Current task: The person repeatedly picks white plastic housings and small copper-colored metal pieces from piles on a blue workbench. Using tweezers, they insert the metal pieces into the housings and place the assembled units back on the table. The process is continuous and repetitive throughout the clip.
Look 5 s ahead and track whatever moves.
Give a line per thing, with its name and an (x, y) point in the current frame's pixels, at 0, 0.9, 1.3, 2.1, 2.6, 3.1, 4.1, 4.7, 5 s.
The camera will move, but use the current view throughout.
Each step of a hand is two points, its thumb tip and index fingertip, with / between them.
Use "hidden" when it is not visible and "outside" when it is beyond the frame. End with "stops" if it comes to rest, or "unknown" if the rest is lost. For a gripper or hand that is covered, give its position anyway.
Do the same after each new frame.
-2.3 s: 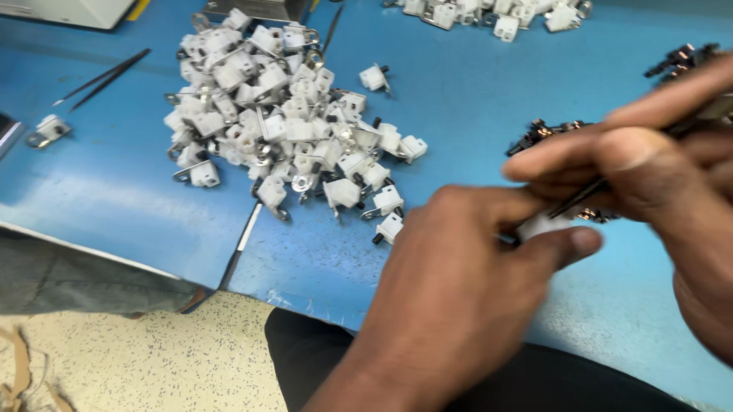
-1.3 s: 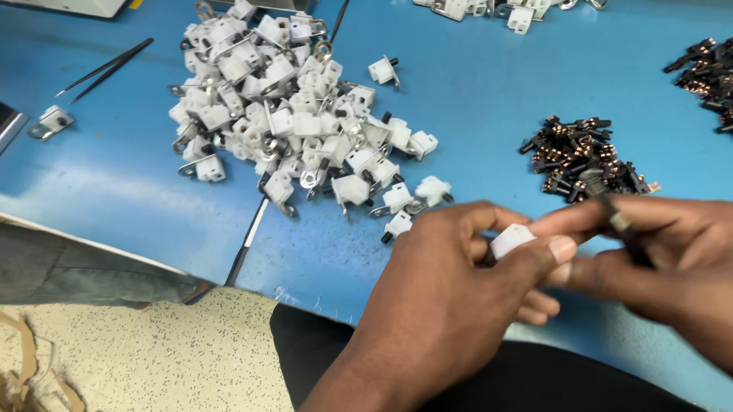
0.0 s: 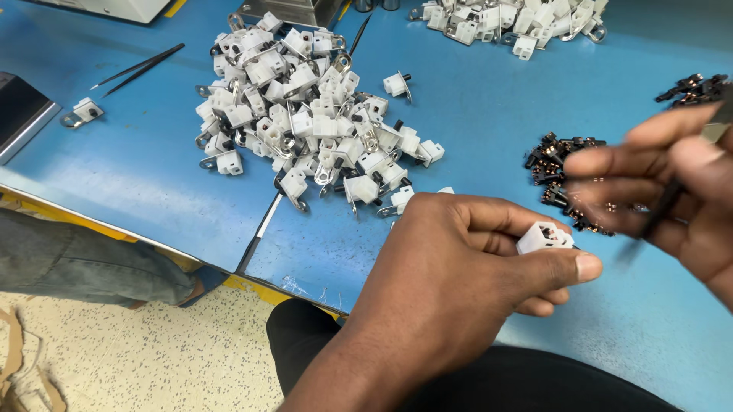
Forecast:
black metal tweezers: (676, 185) (614, 50) (549, 45) (587, 131) (596, 108) (617, 185) (594, 123) (576, 154) (550, 133)
white plastic housing with metal tab: (544, 239) (417, 198) hidden hidden hidden hidden hidden hidden hidden
white plastic housing with metal tab: hidden (526, 48) (531, 51) (473, 280) (498, 239) (496, 236) (420, 231) (428, 212) (443, 232)
black plunger with copper contact: hidden hidden hidden hidden hidden (505, 208) (460, 234) hidden hidden
left hand: (593, 264)/(567, 265) (443, 219)/(400, 220) (452, 173)/(436, 161) (543, 304)/(475, 305) (543, 267)/(504, 250) (545, 267)/(508, 260) (465, 274)/(453, 259) (468, 261)/(460, 239) (479, 265)/(460, 257)
right hand: (669, 136)/(625, 139) (580, 74)/(580, 72) (535, 67)/(554, 63) (553, 155)/(559, 141) (557, 144)/(563, 130) (548, 206)/(545, 187) (591, 119)/(579, 104) (519, 114)/(536, 110) (509, 94)/(520, 94)

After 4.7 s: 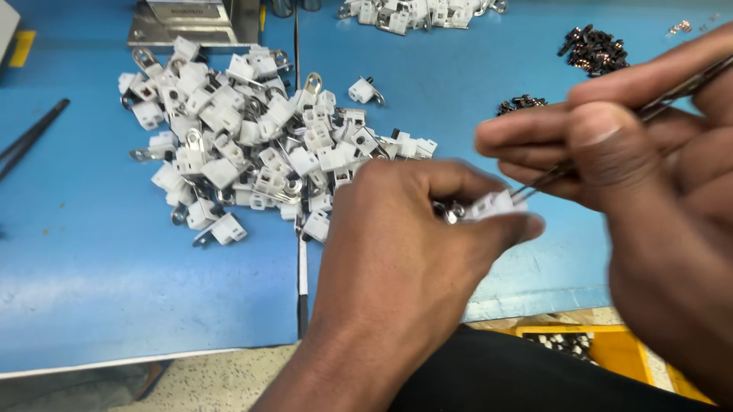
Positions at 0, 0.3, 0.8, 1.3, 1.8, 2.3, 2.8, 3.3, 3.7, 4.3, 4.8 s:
black metal tweezers: (630, 124) (581, 111) (467, 25) (517, 60) (499, 49) (486, 116) (576, 65) (617, 75) (626, 56) (423, 23) (551, 108)
white plastic housing with metal tab: (493, 206) (504, 219) (349, 147) hidden hidden hidden hidden hidden hidden hidden hidden
white plastic housing with metal tab: hidden hidden hidden hidden (466, 83) (466, 155) (490, 138) (488, 181) (509, 174) hidden hidden
black plunger with copper contact: hidden hidden hidden hidden hidden hidden (497, 110) (500, 174) hidden hidden hidden
left hand: (534, 236)/(500, 221) (536, 236)/(499, 235) (377, 162)/(341, 133) (417, 179)/(365, 136) (500, 141)/(446, 102) (487, 165)/(473, 163) (517, 147)/(501, 150) (506, 199)/(489, 197) (527, 184)/(513, 191) (325, 122)/(309, 83) (497, 152)/(476, 164)
right hand: (589, 102)/(559, 95) (544, 86)/(531, 84) (443, 43)/(461, 46) (494, 91)/(501, 89) (486, 103)/(486, 95) (493, 142)/(493, 137) (521, 113)/(515, 100) (614, 51)/(577, 56) (559, 51)/(546, 44) (411, 39)/(428, 29) (517, 140)/(503, 129)

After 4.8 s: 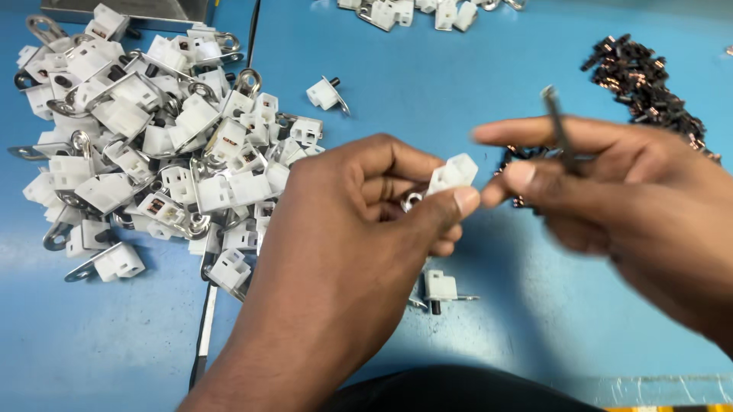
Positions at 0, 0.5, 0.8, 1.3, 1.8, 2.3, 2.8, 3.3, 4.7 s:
black metal tweezers: (561, 132) (578, 105) (592, 96) (606, 211) (657, 102) (663, 137) (654, 135) outside (532, 109)
white plastic housing with metal tab: (452, 176) (465, 204) (490, 205) (467, 210) (488, 225) (492, 203) (491, 208) (239, 89) hidden
black plunger with copper contact: hidden hidden (534, 130) (525, 163) (511, 219) (518, 205) hidden hidden hidden
left hand: (474, 195)/(451, 198) (478, 233)/(471, 217) (503, 231)/(495, 215) (499, 235)/(494, 223) (504, 252)/(494, 239) (506, 236)/(489, 220) (503, 241)/(494, 222) (276, 120)/(255, 61) (492, 256)/(478, 238)
right hand: (513, 167)/(499, 146) (547, 142)/(562, 137) (556, 133)/(558, 123) (544, 215)/(530, 202) (704, 104)/(662, 86) outside/(574, 59) (630, 94)/(535, 110) (423, 39)/(429, 21) (515, 137)/(517, 123)

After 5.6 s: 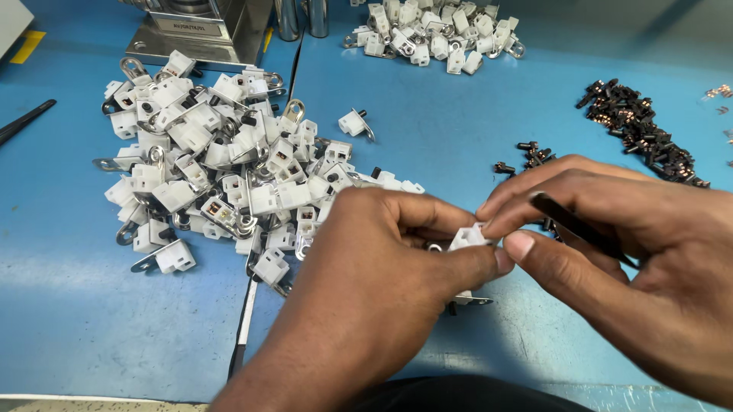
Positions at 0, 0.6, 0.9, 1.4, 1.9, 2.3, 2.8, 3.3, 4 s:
black metal tweezers: (582, 229) (599, 113) (577, 135) (431, 40) (481, 25) (541, 142) (560, 212) (557, 210) (549, 149)
white plastic housing with metal tab: (470, 238) (485, 227) (470, 228) (248, 111) hidden hidden hidden hidden hidden
white plastic housing with metal tab: hidden hidden hidden hidden (402, 33) (517, 208) (521, 222) (510, 223) (462, 213)
left hand: (512, 251)/(491, 254) (515, 252)/(491, 245) (499, 246)/(480, 241) (286, 125)/(265, 67) (386, 107)/(361, 101) (481, 225)/(476, 240) (479, 227)/(477, 231) (504, 249)/(490, 204) (477, 224)/(462, 212)
right hand: (533, 221)/(520, 208) (578, 100)/(557, 88) (545, 143)/(504, 153) (413, 55)/(431, 44) (416, 57)/(440, 50) (504, 195)/(508, 181) (521, 229)/(527, 203) (522, 234)/(533, 202) (510, 182)/(512, 177)

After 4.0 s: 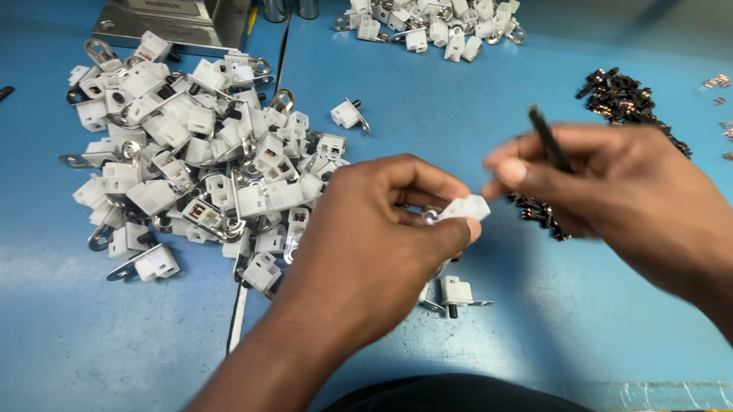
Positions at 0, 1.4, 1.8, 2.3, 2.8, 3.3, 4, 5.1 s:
black metal tweezers: (551, 142) (624, 106) (605, 115) (427, 34) (505, 161) (523, 112) (582, 202) (511, 53)
white plastic housing with metal tab: (464, 211) (489, 208) (468, 210) (224, 88) hidden hidden hidden hidden
white plastic housing with metal tab: hidden hidden hidden hidden (447, 196) (465, 230) (466, 208) (308, 113)
left hand: (480, 223)/(463, 209) (515, 238)/(480, 219) (484, 230)/(468, 209) (256, 106)/(228, 51) (468, 216)/(452, 191) (502, 252)/(462, 242) (499, 223)/(475, 213) (345, 133)/(330, 106)
right hand: (510, 176)/(511, 170) (672, 80)/(617, 73) (585, 93)/(515, 112) (425, 60)/(432, 29) (486, 177)/(476, 182) (506, 142)/(517, 135) (515, 211)/(509, 191) (503, 87)/(495, 82)

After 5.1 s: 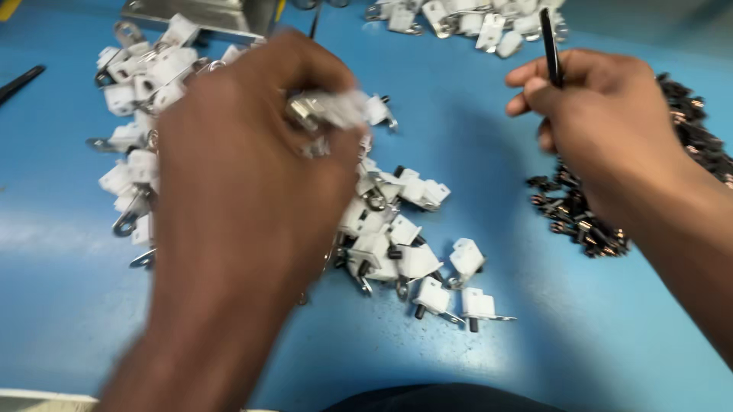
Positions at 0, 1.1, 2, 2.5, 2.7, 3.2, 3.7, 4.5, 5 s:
black metal tweezers: (552, 51) (579, 108) (539, 116) (505, 127) (562, 91) (617, 223) (713, 127) (647, 137) (642, 119)
white plastic housing with metal tab: hidden (498, 216) (478, 222) (478, 220) (487, 216) (481, 219) (517, 223) (482, 200) (487, 200)
black plunger with copper contact: hidden hidden (496, 151) (488, 145) (504, 143) (511, 225) (552, 225) (514, 201) hidden
left hand: (372, 132)/(357, 103) (523, 250)/(509, 225) (514, 253)/(495, 226) (509, 251)/(487, 227) (513, 250)/(497, 225) (528, 250)/(506, 223) (565, 258)/(536, 232) (520, 229)/(493, 204) (528, 230)/(500, 211)
right hand: (540, 88)/(531, 82) (564, 147)/(579, 142) (497, 152)/(514, 137) (496, 161)/(495, 144) (504, 142)/(499, 129) (587, 201)/(567, 183) outside/(667, 43) (649, 32)/(558, 42) (625, 95)/(586, 82)

